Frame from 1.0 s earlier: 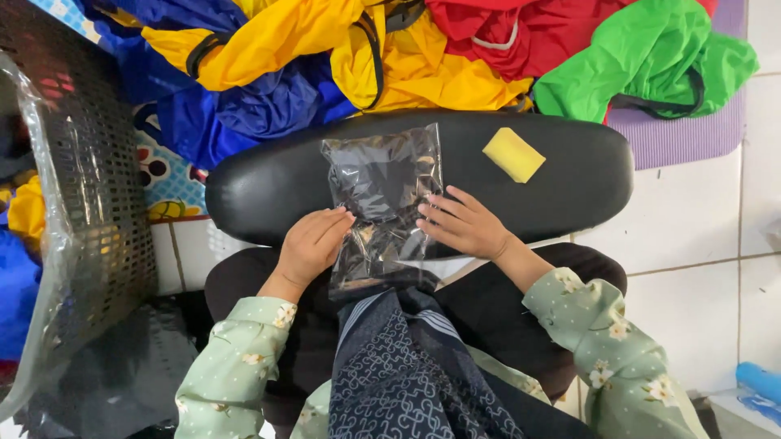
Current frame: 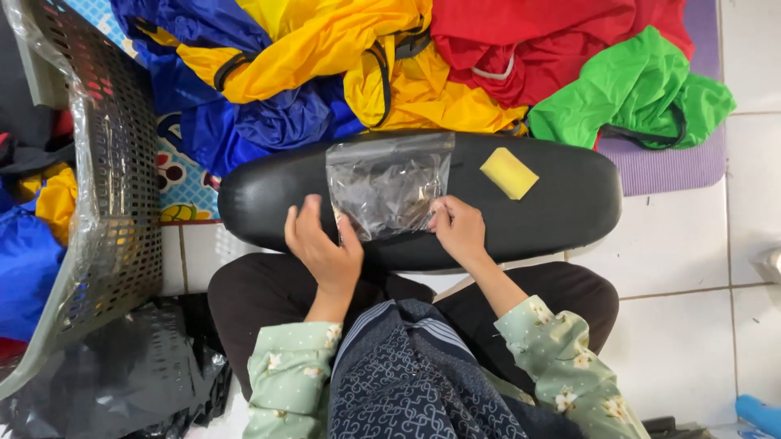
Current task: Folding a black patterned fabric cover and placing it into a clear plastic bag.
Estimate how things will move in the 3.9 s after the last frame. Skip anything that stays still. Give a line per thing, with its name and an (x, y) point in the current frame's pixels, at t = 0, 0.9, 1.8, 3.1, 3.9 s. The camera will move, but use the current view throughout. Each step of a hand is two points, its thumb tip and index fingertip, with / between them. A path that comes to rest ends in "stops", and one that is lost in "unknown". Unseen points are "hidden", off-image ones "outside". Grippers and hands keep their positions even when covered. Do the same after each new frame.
clear plastic bag with folded black cover: (389, 189) (385, 181) (387, 185) (402, 198) (405, 196)
left hand: (341, 216)/(315, 199) (412, 209)/(414, 170) (372, 191)/(337, 163) (381, 240)/(376, 235) (424, 197)/(415, 161)
right hand: (438, 208)/(430, 214) (390, 206)/(392, 166) (411, 184)/(431, 149) (436, 230)/(437, 230) (437, 208)/(447, 212)

